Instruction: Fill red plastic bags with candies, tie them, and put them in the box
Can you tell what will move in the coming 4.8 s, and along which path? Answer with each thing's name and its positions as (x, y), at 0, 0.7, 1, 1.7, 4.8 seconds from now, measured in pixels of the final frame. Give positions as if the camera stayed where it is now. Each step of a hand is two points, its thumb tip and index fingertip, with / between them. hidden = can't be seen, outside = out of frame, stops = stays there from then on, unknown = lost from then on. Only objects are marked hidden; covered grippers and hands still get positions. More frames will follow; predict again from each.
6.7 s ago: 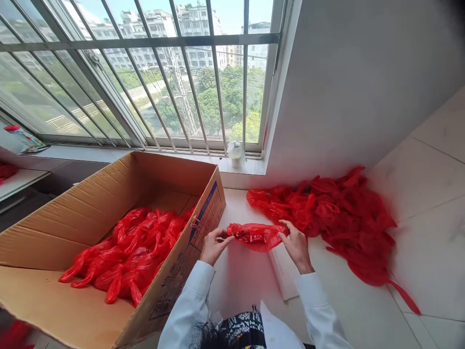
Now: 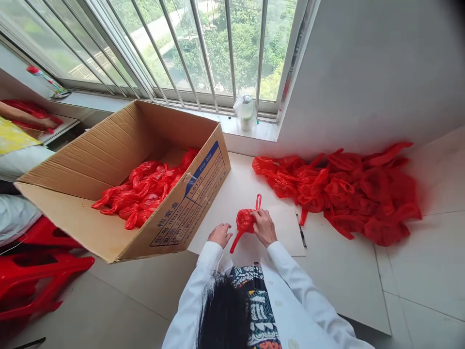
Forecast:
red plastic bag of candies: (246, 221) (245, 214) (246, 207) (247, 208) (240, 202)
left hand: (231, 233)/(231, 228) (241, 213)/(244, 208) (236, 201)/(234, 203) (241, 201)/(246, 198) (228, 202)/(240, 198)
right hand: (259, 224)/(251, 217) (253, 211)/(251, 210) (262, 208)/(261, 208) (256, 202)/(253, 200) (248, 203)/(246, 205)

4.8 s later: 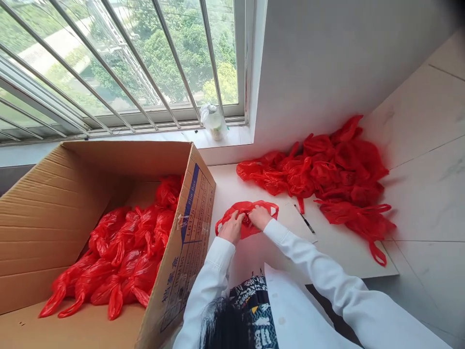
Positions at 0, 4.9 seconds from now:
red plastic bag of candies: (246, 219) (258, 226)
left hand: (235, 226)/(245, 216) (240, 239)/(234, 215)

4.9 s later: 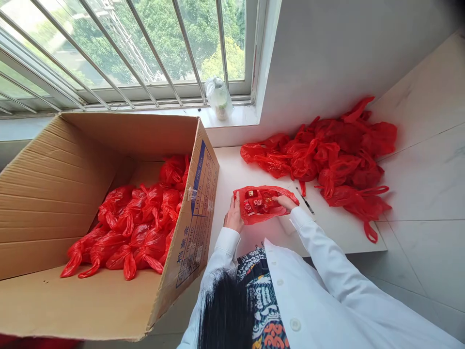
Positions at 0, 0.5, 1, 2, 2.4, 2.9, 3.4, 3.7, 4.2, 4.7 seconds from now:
red plastic bag of candies: (260, 204) (259, 205) (256, 204) (253, 199) (250, 202) (253, 202) (246, 205) (246, 206) (248, 206) (245, 208)
left hand: (242, 215)/(237, 192) (245, 214)/(239, 190) (236, 220)/(245, 201) (225, 208)/(228, 184) (224, 215)/(217, 197) (233, 205)/(231, 204) (259, 211)/(256, 194) (255, 198)/(259, 198) (248, 195)/(248, 199) (249, 205)/(255, 205)

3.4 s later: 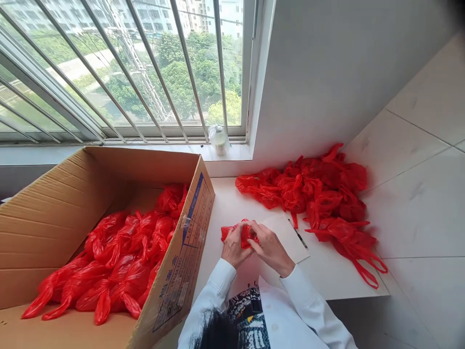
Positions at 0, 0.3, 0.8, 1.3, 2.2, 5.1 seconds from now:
left hand: (252, 242)/(249, 224) (248, 229)/(252, 229) (242, 225)/(242, 229) (243, 237)/(249, 237) (232, 261)/(233, 263) unknown
right hand: (251, 241)/(241, 225) (253, 226)/(246, 222) (250, 235)/(250, 235) (247, 230)/(235, 225) (267, 225)/(262, 223) (312, 229)/(306, 221)

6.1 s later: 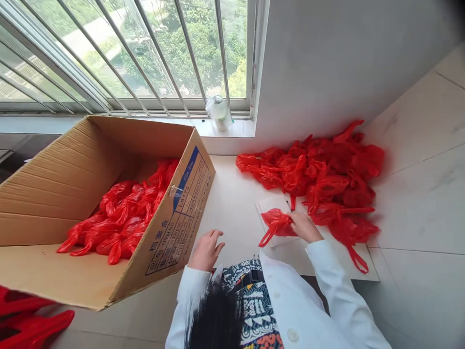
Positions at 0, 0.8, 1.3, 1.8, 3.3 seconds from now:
red plastic bag of candies: (278, 223) (236, 221) (232, 209) (238, 209) (235, 199)
left hand: (221, 241)/(224, 236) (232, 233)/(237, 221) (229, 206)/(228, 206) unknown
right hand: (295, 222)/(287, 219) (246, 229)/(248, 220) (249, 206)/(248, 207) (268, 209)/(266, 207) (257, 194)/(255, 192)

